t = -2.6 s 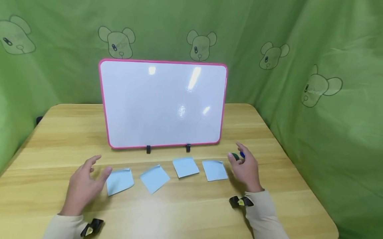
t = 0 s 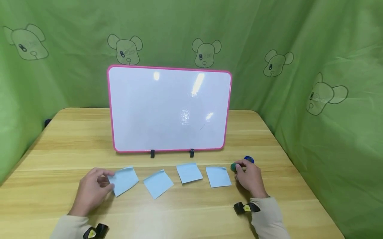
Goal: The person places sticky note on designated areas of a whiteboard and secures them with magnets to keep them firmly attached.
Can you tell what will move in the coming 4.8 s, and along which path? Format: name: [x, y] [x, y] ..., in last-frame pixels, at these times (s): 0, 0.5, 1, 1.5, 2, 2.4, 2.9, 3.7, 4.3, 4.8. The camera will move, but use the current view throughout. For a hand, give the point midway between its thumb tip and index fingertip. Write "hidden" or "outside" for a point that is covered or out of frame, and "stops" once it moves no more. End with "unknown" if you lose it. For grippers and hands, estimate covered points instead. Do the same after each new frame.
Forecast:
light blue sticky note: [124, 181] [123, 178] [124, 176] [124, 171] [124, 165] [125, 161] [126, 156] [127, 150] [127, 146] [127, 142]
round green magnet: [235, 167] [233, 164] [231, 162] [229, 158] [228, 154] [227, 151] [223, 147] [217, 140] [213, 135] [210, 132]
left hand: [124, 180] [124, 176] [125, 172] [123, 169] [125, 162] [126, 159] [126, 154] [128, 147] [128, 143] [128, 139]
right hand: [245, 163] [244, 160] [243, 158] [242, 155] [239, 151] [238, 148] [234, 145] [228, 137] [224, 133] [221, 130]

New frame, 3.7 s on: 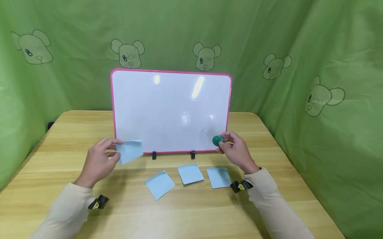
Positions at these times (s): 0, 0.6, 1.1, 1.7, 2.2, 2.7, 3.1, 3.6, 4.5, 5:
light blue sticky note: [130, 151] [130, 147] [130, 143] [131, 139] [131, 137] [131, 133] [131, 130] [131, 126] [132, 121] [134, 118]
round green magnet: [218, 141] [214, 136] [210, 133] [205, 128] [200, 123] [195, 121] [192, 118] [190, 116] [184, 112] [180, 110]
left hand: [130, 149] [130, 144] [131, 141] [132, 136] [132, 133] [131, 130] [132, 126] [132, 122] [134, 117] [137, 114]
right hand: [229, 138] [224, 135] [221, 131] [216, 126] [211, 122] [206, 119] [203, 117] [201, 115] [194, 111] [191, 109]

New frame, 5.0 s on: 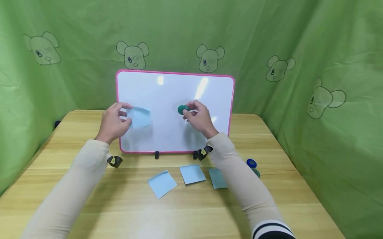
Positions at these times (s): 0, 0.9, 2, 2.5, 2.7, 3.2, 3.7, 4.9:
light blue sticky note: [139, 118] [141, 112] [142, 106] [142, 103] stops
round green magnet: [183, 110] [173, 107] [159, 101] [152, 100] [149, 99] [143, 96] [143, 93] [143, 91]
left hand: [141, 114] [143, 108] [144, 103] [144, 100] stops
right hand: [194, 109] [184, 107] [170, 102] [164, 100] [161, 99] [156, 98] [156, 95] [159, 94]

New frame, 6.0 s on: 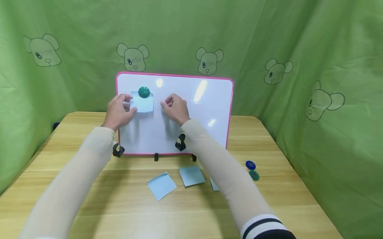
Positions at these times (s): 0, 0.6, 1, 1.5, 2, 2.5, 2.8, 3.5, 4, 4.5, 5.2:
left hand: [144, 103] [144, 111] [146, 118] [150, 125] [153, 135] [157, 144] [159, 149] [162, 158] [164, 165] [167, 172] [167, 181]
right hand: [174, 103] [190, 110] [203, 116] [214, 123] [226, 132] [235, 139] [239, 145] [246, 154] [249, 161] [250, 171] [251, 177]

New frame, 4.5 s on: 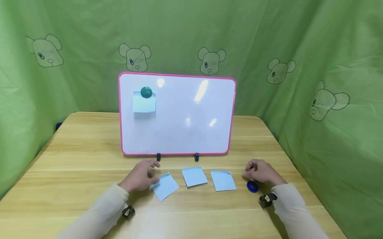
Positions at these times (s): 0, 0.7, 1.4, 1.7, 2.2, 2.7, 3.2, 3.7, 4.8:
light blue sticky note: [164, 187] [164, 187] [165, 186] [165, 187] [165, 184] [165, 179] [165, 175] [163, 173] [163, 170]
round blue magnet: [253, 187] [253, 187] [252, 184] [249, 182] [249, 176] [249, 176] [249, 175] [250, 173] [248, 166]
left hand: [170, 173] [169, 182] [172, 182] [171, 183] [171, 179] [168, 175] [165, 173] [167, 167] [167, 166]
right hand: [253, 171] [254, 177] [256, 178] [254, 177] [254, 176] [255, 172] [256, 172] [256, 169] [254, 163]

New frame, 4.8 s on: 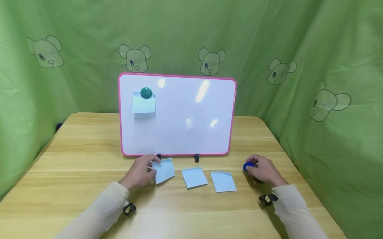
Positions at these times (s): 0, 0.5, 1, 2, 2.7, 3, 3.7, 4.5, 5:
light blue sticky note: [163, 171] [161, 169] [162, 168] [163, 166] [160, 158] [161, 156] [161, 153] [162, 149] [162, 146]
round blue magnet: [248, 167] [246, 163] [244, 161] [240, 157] [236, 154] [238, 150] [236, 148] [231, 146] [229, 143]
left hand: [167, 166] [167, 165] [166, 165] [166, 163] [164, 155] [165, 153] [165, 150] [166, 147] [166, 143]
right hand: [254, 164] [253, 160] [251, 158] [246, 154] [243, 151] [245, 148] [243, 147] [239, 142] [236, 141]

